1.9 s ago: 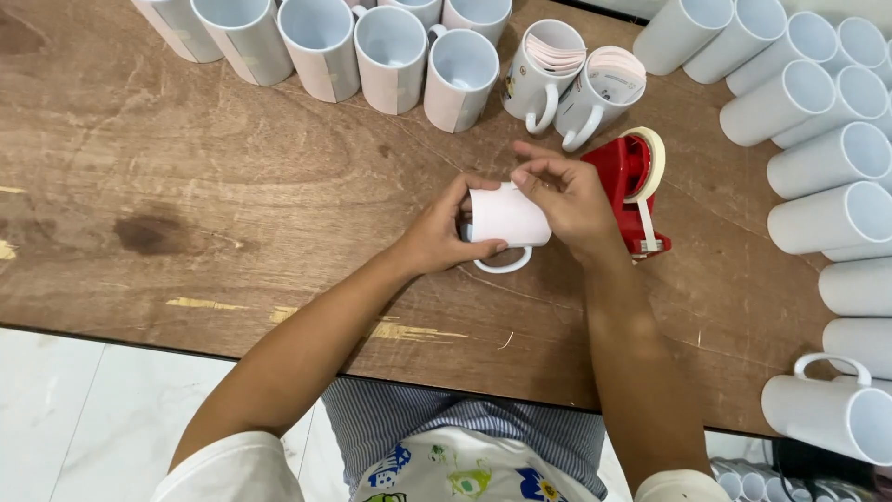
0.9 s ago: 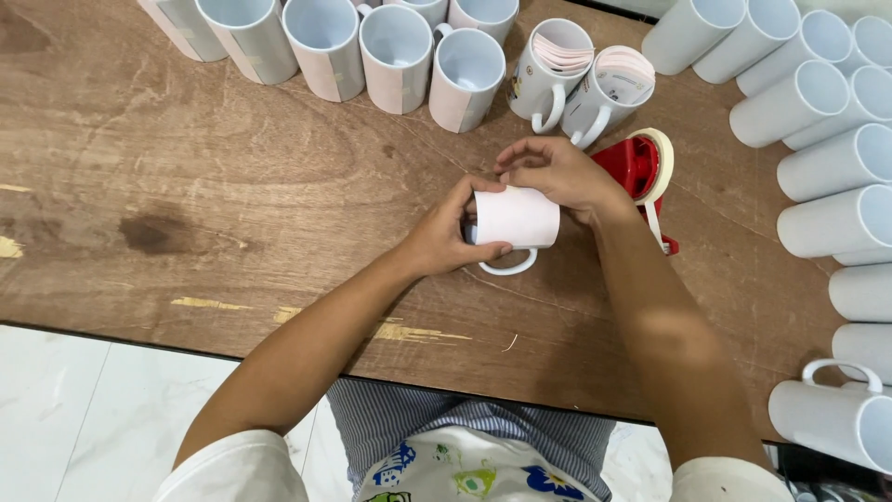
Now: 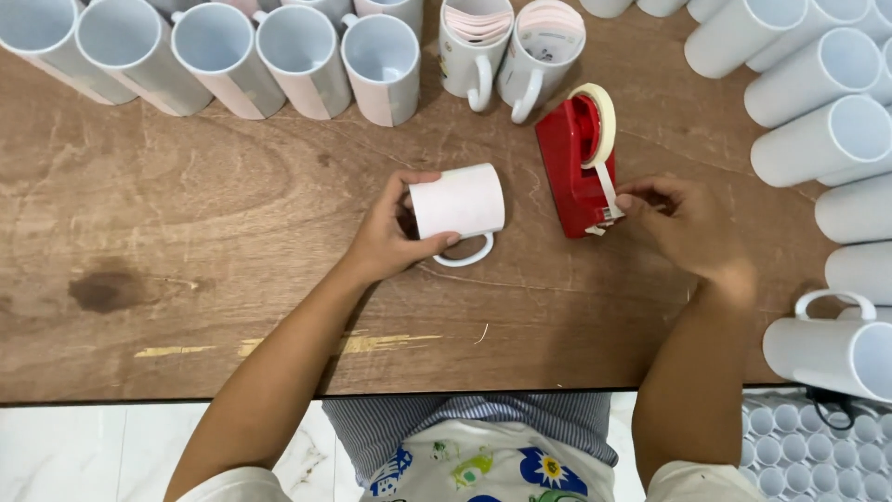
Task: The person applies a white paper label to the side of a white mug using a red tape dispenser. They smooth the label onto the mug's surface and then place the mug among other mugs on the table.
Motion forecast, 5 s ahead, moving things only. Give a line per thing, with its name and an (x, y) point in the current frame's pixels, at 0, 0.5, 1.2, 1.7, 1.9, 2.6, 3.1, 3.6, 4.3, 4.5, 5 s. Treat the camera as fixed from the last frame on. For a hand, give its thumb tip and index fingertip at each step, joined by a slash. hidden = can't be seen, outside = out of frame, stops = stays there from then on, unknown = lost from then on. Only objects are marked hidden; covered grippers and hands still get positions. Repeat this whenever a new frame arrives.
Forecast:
small piece of masking tape: hidden hidden (622, 227) (642, 228) (600, 255) (480, 237) (467, 234) hidden hidden hidden hidden
left hand: (453, 242)/(434, 183) (445, 241)/(421, 179) (456, 241)/(435, 185) (444, 239)/(422, 175) (445, 236)/(423, 173) (448, 240)/(427, 172) (449, 242)/(431, 176) (449, 240)/(429, 173) (447, 241)/(420, 172) (449, 232)/(425, 173) (450, 225)/(417, 167)
right hand: (620, 197)/(616, 195) (627, 193)/(623, 188) (620, 227)/(645, 217) (653, 236)/(662, 208) (605, 267)/(608, 240) (480, 235)/(482, 234) (469, 234)/(519, 205) (471, 230)/(526, 186) (470, 242)/(516, 174) (468, 240)/(511, 175) (470, 221)/(503, 164)

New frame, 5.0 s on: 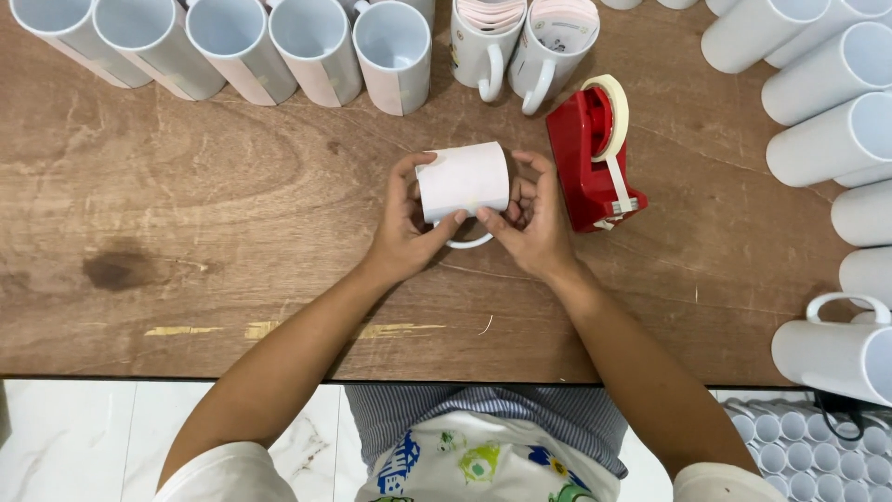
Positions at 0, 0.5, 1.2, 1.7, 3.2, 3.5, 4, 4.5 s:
left hand: (459, 213)/(428, 154) (468, 216)/(440, 160) (454, 208)/(441, 162) (453, 211)/(441, 166) (451, 207)/(436, 166) (452, 207)/(437, 169) (449, 205)/(436, 165) (457, 225)/(453, 205)
right hand: (479, 210)/(514, 154) (474, 213)/(505, 158) (470, 219)/(502, 156) (470, 207)/(500, 174) (478, 217)/(503, 171) (474, 207)/(503, 169) (477, 209)/(504, 171) (506, 200)/(508, 149)

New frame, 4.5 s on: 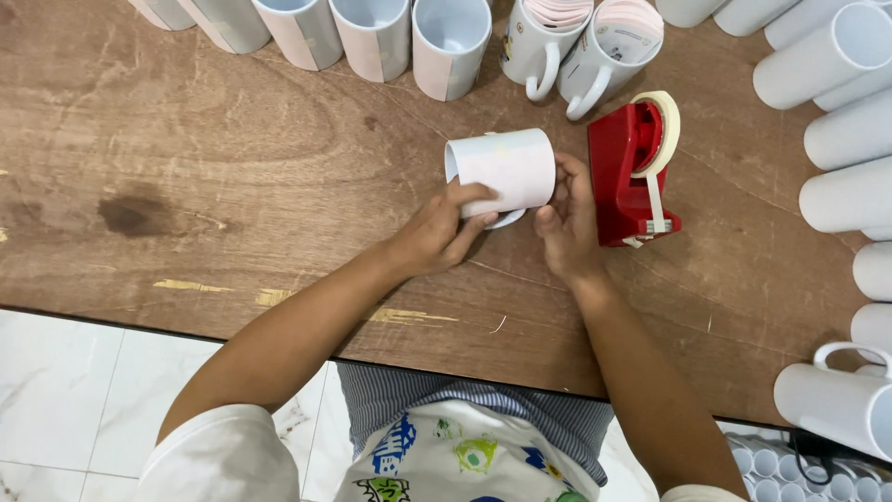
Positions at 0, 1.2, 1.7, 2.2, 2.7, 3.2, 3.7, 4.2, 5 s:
white mug: (500, 173) (508, 192) (507, 193) (507, 192) (506, 192) (510, 190) (524, 205) (526, 212) (517, 223)
paper label with portrait print: hidden (484, 146) (482, 146) (482, 146) (480, 146) (478, 146) (505, 152) (531, 138) (504, 155)
small piece of masking tape: hidden (509, 171) (510, 172) (512, 172) (511, 173) (518, 177) (536, 198) (543, 219) (523, 241)
left hand: (486, 219)/(487, 198) (483, 220)/(493, 211) (484, 221)/(490, 219) (484, 222)/(494, 219) (483, 219)/(492, 218) (489, 236)/(502, 235) (497, 252)/(521, 250) (492, 255)/(520, 254) (500, 274)/(541, 271)
right hand: (544, 201)/(549, 150) (509, 218)/(558, 154) (507, 223)/(575, 148) (505, 223)/(578, 145) (527, 215)/(576, 150) (548, 217)/(590, 139) (604, 187)/(597, 125) (598, 183)/(618, 124) (547, 162)/(587, 122)

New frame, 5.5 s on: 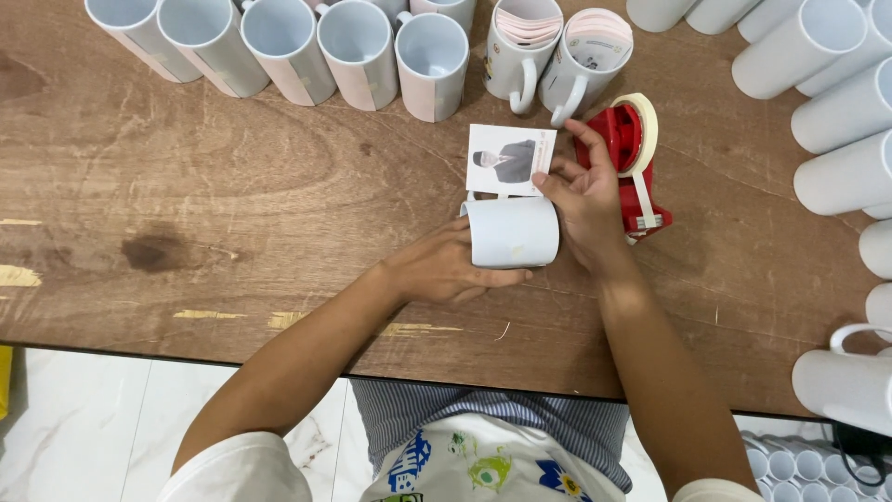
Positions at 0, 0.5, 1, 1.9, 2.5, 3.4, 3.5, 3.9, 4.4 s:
paper label with portrait print: (510, 159) (509, 204) (506, 211) (504, 212) (507, 212) (508, 215) (511, 213) stops
left hand: (498, 283)/(534, 281) (497, 277)/(527, 267) (490, 269)/(510, 247) (484, 257)/(491, 228) (490, 257)/(489, 231) (462, 189)/(442, 164) (482, 213)/(459, 165) (493, 222)/(480, 168) (497, 222)/(490, 176)
right hand: (530, 177)/(564, 122) (548, 225)/(518, 202) (528, 220)/(517, 208) (519, 224)/(514, 214) (530, 224)/(525, 196) (536, 233)/(548, 179) (538, 233)/(556, 174) (546, 227)/(571, 178) (529, 243)/(535, 232)

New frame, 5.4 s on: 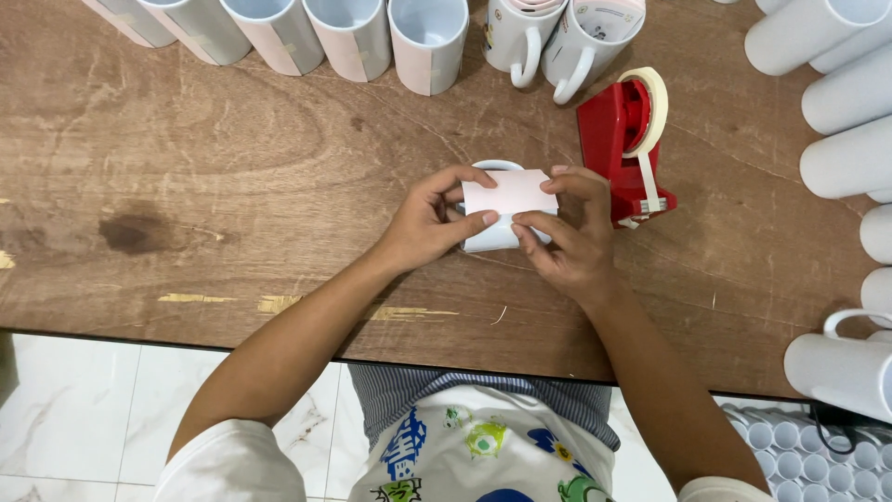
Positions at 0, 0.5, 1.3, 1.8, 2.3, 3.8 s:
paper label with portrait print: (509, 192) (509, 193) (512, 201) (511, 207) stops
small piece of masking tape: (513, 222) (546, 194) (601, 150) (600, 157) (589, 164) (574, 169)
left hand: (492, 216)/(493, 181) (489, 203)/(490, 186) (497, 223)/(495, 173) (493, 234)/(490, 166) (489, 230)/(485, 169) (482, 245)/(486, 183)
right hand: (515, 219)/(517, 216) (518, 224)/(524, 228) (539, 207)/(615, 155) (534, 220)/(617, 161) (527, 233)/(600, 169) (527, 239)/(588, 173)

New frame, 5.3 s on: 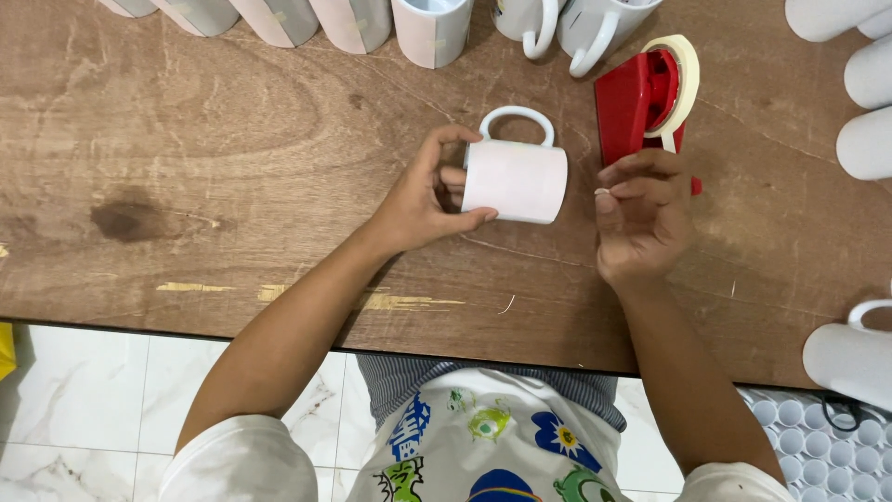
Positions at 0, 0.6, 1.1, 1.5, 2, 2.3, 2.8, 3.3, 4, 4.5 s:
white mug: (514, 180) (513, 175) (512, 171) (513, 172) (514, 176) (514, 172) (514, 171) (514, 155) (515, 164) (515, 168)
paper label with portrait print: (514, 183) (515, 170) (514, 167) (514, 168) (516, 173) (516, 169) (515, 164) (515, 141) (516, 159) (516, 164)
small piece of masking tape: (602, 192) (580, 194) (531, 222) (522, 209) (521, 205) (519, 203) (517, 199) (520, 167) (521, 188) hidden
left hand: (491, 216)/(475, 134) (493, 205)/(469, 126) (499, 201)/(467, 117) (500, 206)/(472, 125) (498, 208)/(473, 123) (497, 203)/(470, 121) (497, 193)/(463, 113) (501, 202)/(460, 116) (503, 186)/(482, 126) (512, 195)/(484, 134)
right hand: (602, 192)/(616, 191) (583, 196)/(613, 161) (538, 223)/(572, 196) (525, 204)/(579, 188) (524, 210)/(586, 183) (520, 203)/(592, 151) (515, 213)/(581, 151) (528, 198)/(561, 134) (529, 191)/(562, 142) (522, 193)/(564, 150)

